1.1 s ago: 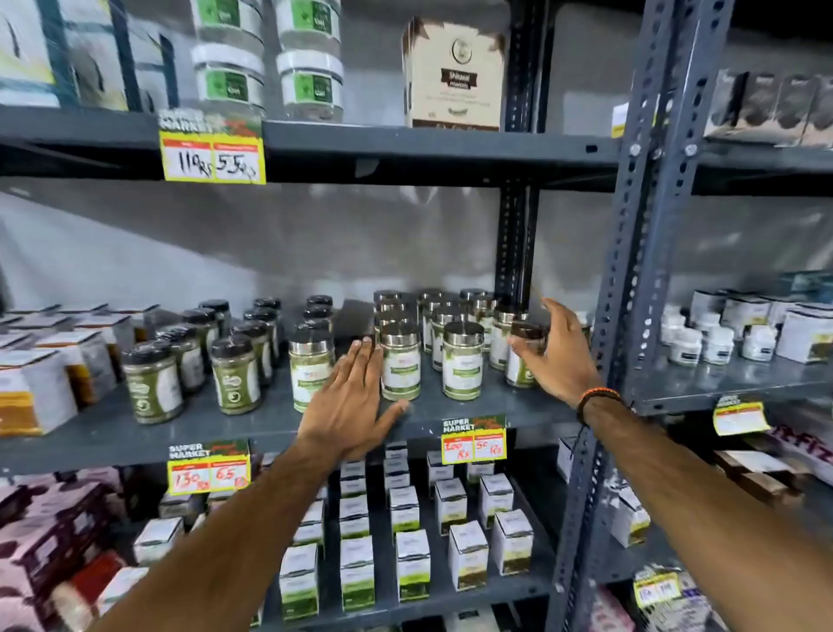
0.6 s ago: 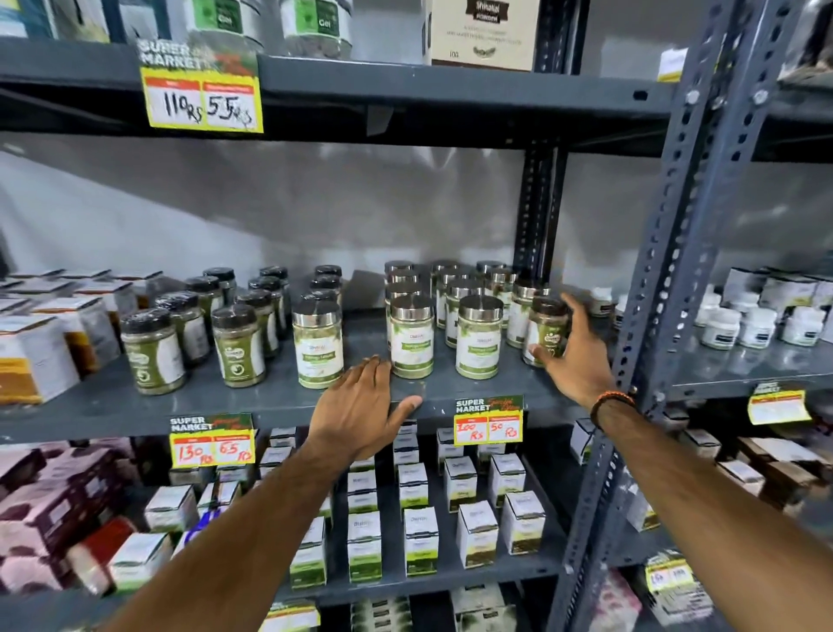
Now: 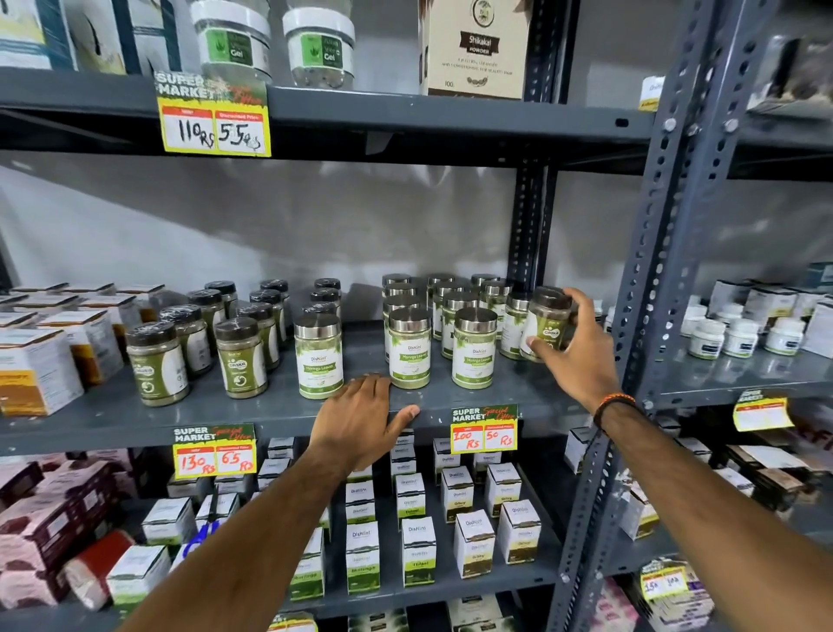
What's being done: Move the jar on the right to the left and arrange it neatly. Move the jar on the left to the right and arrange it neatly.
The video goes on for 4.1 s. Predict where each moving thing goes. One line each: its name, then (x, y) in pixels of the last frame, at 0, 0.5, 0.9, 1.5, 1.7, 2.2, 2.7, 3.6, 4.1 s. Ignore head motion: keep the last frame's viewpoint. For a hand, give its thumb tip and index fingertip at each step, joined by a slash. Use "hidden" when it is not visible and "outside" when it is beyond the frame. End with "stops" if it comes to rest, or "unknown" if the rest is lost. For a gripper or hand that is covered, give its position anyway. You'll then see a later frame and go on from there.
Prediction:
green jar with dark lid: (547, 324) (451, 290) (286, 340) (265, 372) stops
silver-lidded jar with white and green label: (319, 353) (319, 353) (319, 353) (319, 353) (319, 353) (319, 353) (322, 352) (443, 287) (552, 338)
left hand: (415, 405)/(383, 386) (375, 347)/(339, 295) (187, 369)/(150, 315) (153, 419)/(124, 395) (152, 423)/(125, 396) (152, 423)/(127, 397) (152, 424)/(126, 398) (278, 349)/(243, 298) (398, 405)/(365, 362)
right hand: (529, 345)/(563, 291) (436, 315)/(469, 246) (267, 369)/(299, 290) (249, 397)/(280, 323) (246, 400)/(286, 323) (279, 377)/(309, 343) (304, 395)/(341, 349) (422, 334)/(460, 292) (537, 375)/(565, 344)

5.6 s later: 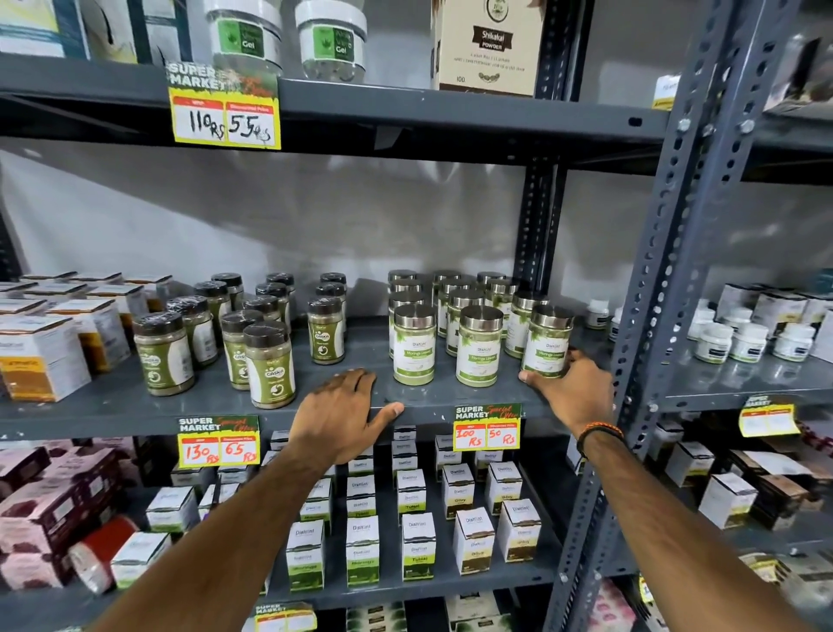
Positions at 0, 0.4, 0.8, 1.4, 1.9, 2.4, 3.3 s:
green jar with dark lid: (269, 365) (269, 365) (269, 365) (270, 362) (311, 353) (323, 347) (320, 347)
left hand: (401, 400)/(368, 376) (408, 360)/(373, 306) (242, 324)/(208, 279) (149, 401)/(122, 376) (157, 409)/(136, 385) stops
right hand: (519, 374)/(554, 362) (464, 351)/(501, 319) (290, 372)/(334, 324) (245, 397)/(289, 349) (283, 382)/(328, 348) (298, 382)/(331, 364) (290, 385)/(328, 371)

